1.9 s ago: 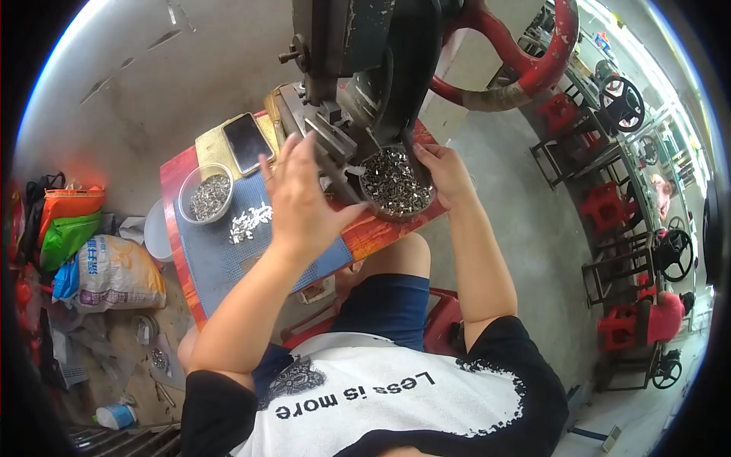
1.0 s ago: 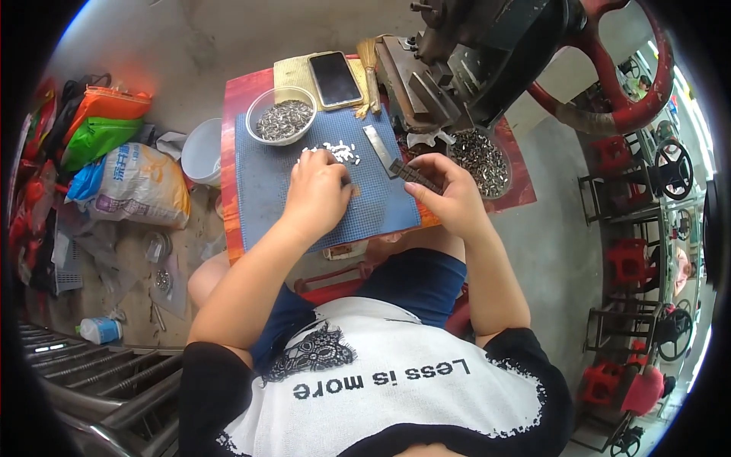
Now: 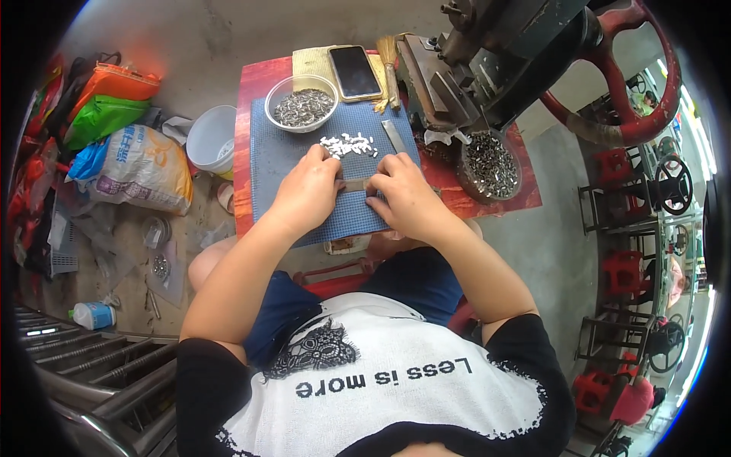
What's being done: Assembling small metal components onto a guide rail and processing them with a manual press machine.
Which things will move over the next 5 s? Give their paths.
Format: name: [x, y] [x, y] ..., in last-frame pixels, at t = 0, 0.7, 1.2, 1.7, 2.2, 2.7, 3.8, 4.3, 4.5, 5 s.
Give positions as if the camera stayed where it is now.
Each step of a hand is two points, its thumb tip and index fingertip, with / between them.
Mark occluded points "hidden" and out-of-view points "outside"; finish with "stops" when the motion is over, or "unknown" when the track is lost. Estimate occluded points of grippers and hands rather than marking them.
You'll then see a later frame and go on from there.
dark slotted guide rail: hidden hidden [404, 183] [345, 197] [344, 197] [347, 195] [335, 193] stops
left hand: [338, 184]/[335, 173] [289, 135]/[285, 130] [294, 172]/[293, 164] [299, 145]/[296, 140] [286, 110]/[281, 112] [336, 203]/[329, 184] [348, 150]/[349, 144] [305, 172]/[301, 167] [310, 192]/[306, 187] [308, 196]/[307, 191]
right hand: [371, 203]/[374, 192] [322, 111]/[327, 109] [404, 189]/[402, 170] [355, 188]/[353, 170] [380, 156]/[382, 152] [375, 194]/[376, 185] [358, 188]/[357, 177] [367, 189]/[366, 181] [364, 152]/[369, 145] [371, 154]/[372, 148]

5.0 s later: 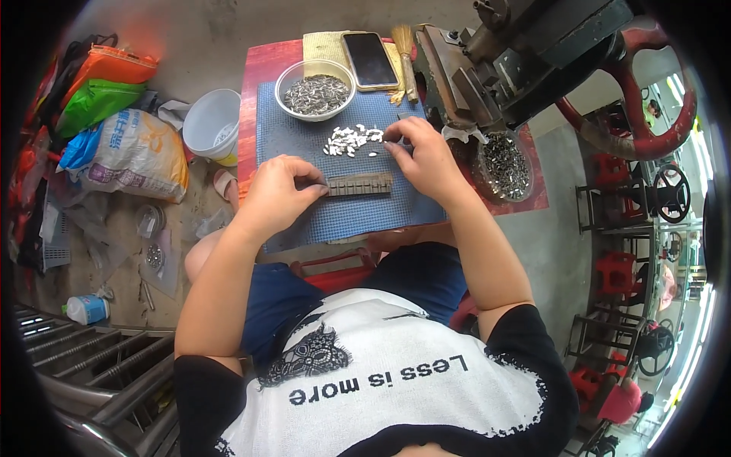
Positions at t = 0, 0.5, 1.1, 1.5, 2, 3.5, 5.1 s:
left hand: [320, 188]/[319, 183] [348, 157]/[347, 149] [309, 173]/[306, 167] [310, 177]/[311, 173] [328, 189]/[327, 183] [319, 159]/[316, 150] [336, 199]/[331, 182]
right hand: [388, 147]/[390, 141] [376, 162]/[380, 153] [372, 187]/[371, 179] [359, 153]/[366, 148] [383, 235]/[386, 225] [363, 188]/[363, 179] [367, 183]/[364, 171]

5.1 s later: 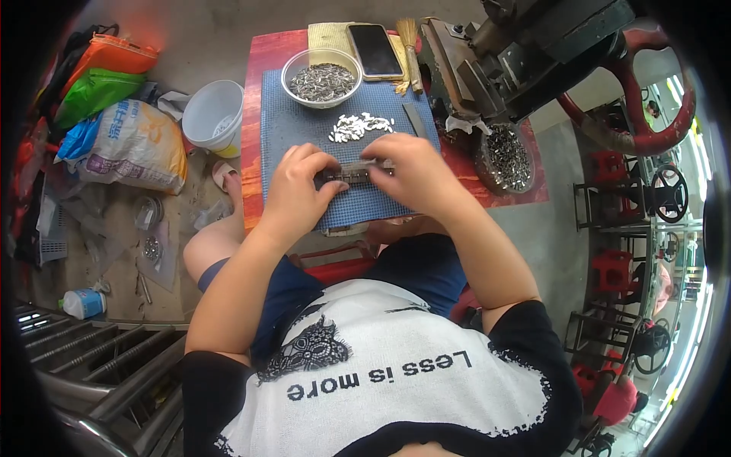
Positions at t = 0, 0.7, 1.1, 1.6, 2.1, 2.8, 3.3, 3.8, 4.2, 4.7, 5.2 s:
dark slotted guide rail: [352, 177] [359, 176] [359, 176] [359, 176] [359, 176] [359, 176] [359, 176] [359, 176] [328, 172] [323, 172] [341, 173]
left hand: [340, 188]/[334, 170] [311, 97]/[305, 81] [329, 86]/[327, 77] [329, 85]/[330, 74] [324, 87]/[324, 77] [328, 81]/[328, 72] [325, 78]/[316, 74] [329, 93]/[321, 85] [329, 176]/[313, 164] [340, 177]/[322, 166] [339, 179]/[324, 170]
right hand: [371, 172]/[368, 159] [394, 148]/[398, 144] [357, 56]/[361, 58] [330, 77]/[336, 79] [327, 77]/[331, 79] [329, 64]/[330, 67] [328, 71]/[328, 74] [333, 66]/[334, 72] [334, 164]/[341, 159] [329, 165]/[337, 155] [349, 164]/[352, 156]

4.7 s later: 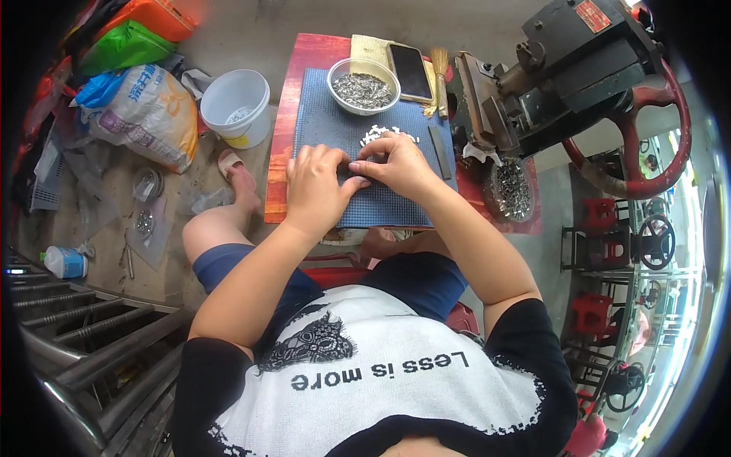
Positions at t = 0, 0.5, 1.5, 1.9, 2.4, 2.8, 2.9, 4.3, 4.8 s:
dark slotted guide rail: [347, 174] [364, 177] hidden hidden [380, 180] [374, 180] hidden hidden [381, 180]
right hand: [354, 168]/[361, 160] [373, 170]/[375, 164] [394, 177]/[398, 172] [404, 178]/[408, 170] [387, 163]/[389, 159] [370, 173]/[372, 165] [378, 176]/[379, 168] [404, 158]/[408, 155] [407, 179]/[409, 173]

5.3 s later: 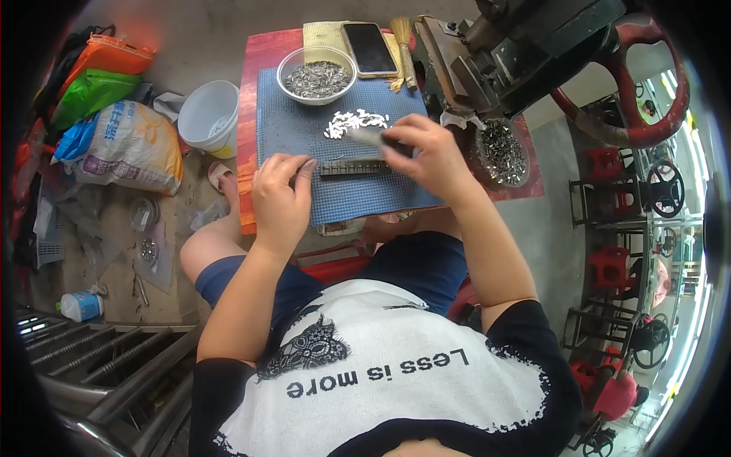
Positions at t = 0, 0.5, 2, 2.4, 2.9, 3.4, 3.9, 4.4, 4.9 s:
dark slotted guide rail: [355, 170] [345, 174] [471, 84] [466, 79] [461, 66] [473, 85] [472, 85] [520, 124] [530, 136]
flat gray metal strip: [375, 138] [344, 166] [491, 80] [486, 73] [478, 61] [497, 79] [497, 81] [475, 102] [451, 126]
left hand: [316, 165]/[311, 162] [323, 170]/[317, 165] [480, 116]/[442, 37] [475, 110]/[438, 26] [474, 90]/[438, 17] [481, 120]/[439, 34] [475, 121]/[435, 35] [503, 158]/[523, 70] [416, 149]/[399, 84]
right hand: [386, 154]/[386, 135] [366, 177]/[360, 158] [543, 70]/[552, 78] [630, 116]/[647, 129] [627, 117]/[636, 121] [625, 118]/[636, 124] [492, 90]/[494, 78] [515, 116]/[507, 118] [533, 128]/[516, 127]

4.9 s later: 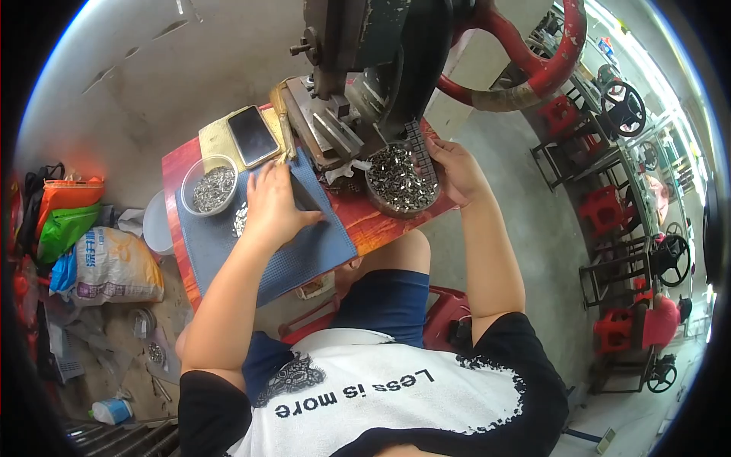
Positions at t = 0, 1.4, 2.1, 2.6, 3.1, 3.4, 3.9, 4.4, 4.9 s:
dark slotted guide rail: [419, 150] [252, 260] stops
flat gray metal strip: [305, 197] [245, 211] stops
left hand: [319, 210]/[283, 158] [219, 212]/[217, 207] [235, 234]/[233, 227] [241, 234]/[239, 226] [236, 240]/[235, 232] [239, 249]/[237, 244] [246, 263]/[243, 253] [244, 252]/[245, 243] [249, 233]/[246, 226]
right hand: [427, 137]/[411, 144] [245, 228]/[240, 222] [257, 230]/[251, 225] [299, 243]/[297, 233] [280, 224]/[278, 218] [278, 223]/[279, 216] [293, 244]/[290, 237] [275, 219]/[275, 211] [287, 240]/[285, 232]

